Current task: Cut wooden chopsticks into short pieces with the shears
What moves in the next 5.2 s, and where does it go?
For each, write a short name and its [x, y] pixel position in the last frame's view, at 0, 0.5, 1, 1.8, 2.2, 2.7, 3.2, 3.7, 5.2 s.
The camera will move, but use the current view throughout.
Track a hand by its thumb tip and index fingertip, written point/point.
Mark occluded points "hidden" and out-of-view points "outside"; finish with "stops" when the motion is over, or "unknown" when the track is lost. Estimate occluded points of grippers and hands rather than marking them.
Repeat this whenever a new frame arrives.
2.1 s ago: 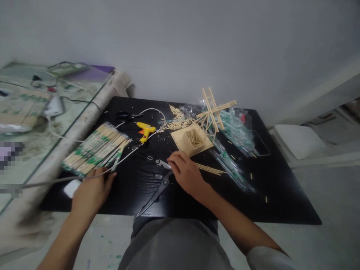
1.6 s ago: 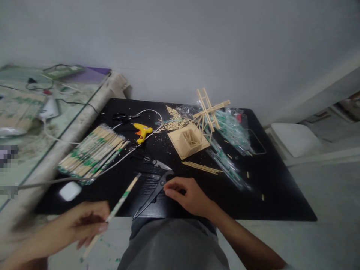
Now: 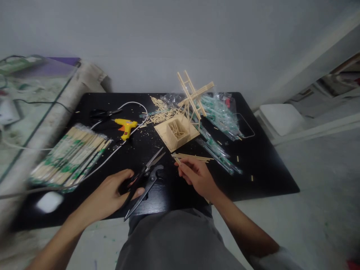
black-handled scissors: [145, 169] [140, 164] [139, 165] [145, 168] [163, 171] [172, 175] [173, 174] [160, 169] [154, 174]
green-printed chopstick wrapper: [181, 165] [191, 167] [190, 167] [196, 158] [189, 197] [186, 177] [183, 174] [191, 172] [181, 167]
left hand: [141, 189]/[132, 189] [143, 182]/[135, 185] [143, 181]/[137, 184] [151, 182]/[144, 186] [175, 187]/[170, 181] [184, 194]/[173, 189] [182, 194]/[171, 190] [162, 188]/[155, 187] [145, 189]/[136, 195]
right hand: [178, 163]/[175, 166] [191, 153]/[185, 152] [198, 147]/[197, 147] [198, 156]/[203, 148] [199, 141]/[208, 138] [197, 139]/[209, 142] [193, 140]/[192, 140] [182, 156]/[179, 153] [176, 166]/[178, 176]

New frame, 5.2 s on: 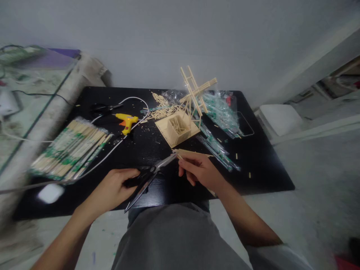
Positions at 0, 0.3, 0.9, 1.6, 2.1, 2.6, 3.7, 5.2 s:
black-handled scissors: [155, 168] [155, 168] [153, 169] [125, 150] [121, 151] stops
green-printed chopstick wrapper: [183, 160] [183, 160] [182, 161] [175, 163] [172, 164] [166, 182] [173, 163] [221, 151]
wooden chopstick: hidden hidden hidden hidden hidden [164, 180] [171, 162] [132, 156]
left hand: [145, 182]/[136, 188] [143, 182]/[134, 189] [141, 181]/[130, 190] [115, 160]/[112, 158] [119, 160]/[120, 156] [158, 173]/[162, 175] [172, 164]/[175, 162] [118, 149]/[127, 153]
right hand: [177, 161]/[179, 170] [177, 161]/[178, 170] [178, 161]/[172, 164] [173, 165]/[171, 162] [171, 166]/[166, 164] [166, 183]/[167, 180] [171, 165]/[164, 165] [217, 137]/[218, 130]

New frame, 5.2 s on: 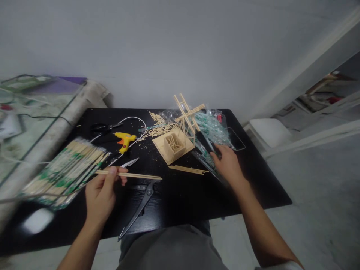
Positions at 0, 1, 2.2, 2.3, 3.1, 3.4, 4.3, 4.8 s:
dark metal shears: [142, 205] [142, 205] [128, 168] [129, 158] [154, 121] [162, 127] [168, 132] [169, 133]
wooden chopstick: [129, 175] [163, 185] [189, 153] [196, 145] [191, 134] [185, 122] hidden hidden
wooden chopstick: [129, 176] [163, 186] [181, 176] stops
left hand: [116, 169]/[125, 172] [158, 181]/[159, 196] [131, 178]/[126, 179] [133, 170]/[128, 172] [153, 132]/[148, 132] [159, 137]/[153, 133] [160, 142]/[153, 143] [153, 145]/[150, 145]
right hand: [212, 152]/[212, 145] [176, 190]/[170, 188] [200, 162]/[203, 158] [204, 154]/[206, 151] [191, 116]/[183, 112] [183, 125]/[180, 122] [183, 126]/[183, 131] [180, 125]/[182, 133]

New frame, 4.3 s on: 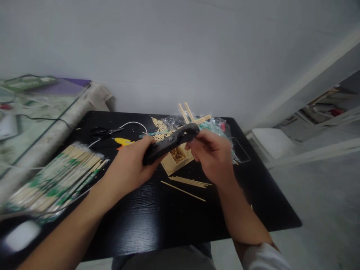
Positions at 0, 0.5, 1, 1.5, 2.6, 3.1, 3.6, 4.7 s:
left hand: [162, 154]/[154, 154] [154, 155]/[151, 156] [154, 157]/[154, 155] [151, 155]/[150, 154] stops
right hand: [189, 139]/[188, 144] [186, 138]/[188, 147] [187, 141]/[191, 155] [184, 140]/[186, 141] [185, 140]/[188, 152] [184, 141]/[181, 150] [183, 142]/[185, 149] [182, 142]/[186, 146]

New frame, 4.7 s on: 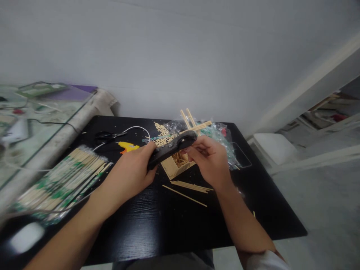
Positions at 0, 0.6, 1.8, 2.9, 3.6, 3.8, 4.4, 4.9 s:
dark metal shears: [173, 148] [173, 148] [166, 142] [151, 138] [149, 123] [132, 117] [158, 135] [159, 138]
wooden chopstick: hidden hidden [183, 146] [179, 177] [182, 146] [182, 144] [158, 176] [157, 177]
left hand: [153, 161]/[153, 159] [154, 162]/[154, 161] [156, 157]/[153, 159] [149, 149]/[142, 152] [156, 142]/[152, 150] [150, 141]/[145, 145] [155, 156]/[150, 156] [153, 157]/[149, 157]
right hand: [184, 146]/[188, 150] [185, 146]/[189, 150] [183, 145]/[185, 148] [185, 142]/[189, 140] [198, 135]/[206, 139] [207, 138]/[215, 142] [190, 199]/[185, 194] [197, 186]/[195, 185]

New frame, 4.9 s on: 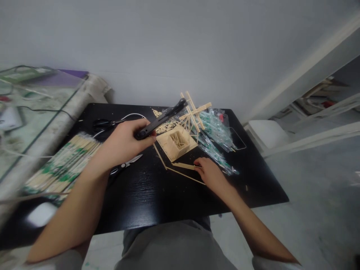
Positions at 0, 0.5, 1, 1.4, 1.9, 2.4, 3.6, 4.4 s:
dark metal shears: [161, 119] [164, 121] [166, 120] [173, 122] [172, 138] [164, 153] [159, 158] [160, 160]
wooden chopstick: [160, 156] [161, 156] [169, 161] [170, 172] [173, 170] [170, 167] stops
shortened wooden stick: [186, 166] [186, 166] [185, 163] [174, 175] [174, 173] [171, 168] stops
left hand: [156, 138]/[152, 138] [157, 139]/[151, 140] [162, 142]/[159, 142] [170, 141]/[167, 141] [170, 152]/[169, 144] [170, 166]/[168, 162] [170, 170]/[167, 166] [170, 169]/[166, 167]
right hand: [196, 167]/[194, 166] [196, 166]/[193, 167] [184, 166]/[182, 165] [169, 174]/[167, 168] [168, 175]/[168, 172] [167, 174]/[166, 176] [165, 178]/[165, 179] [167, 176]/[167, 179]

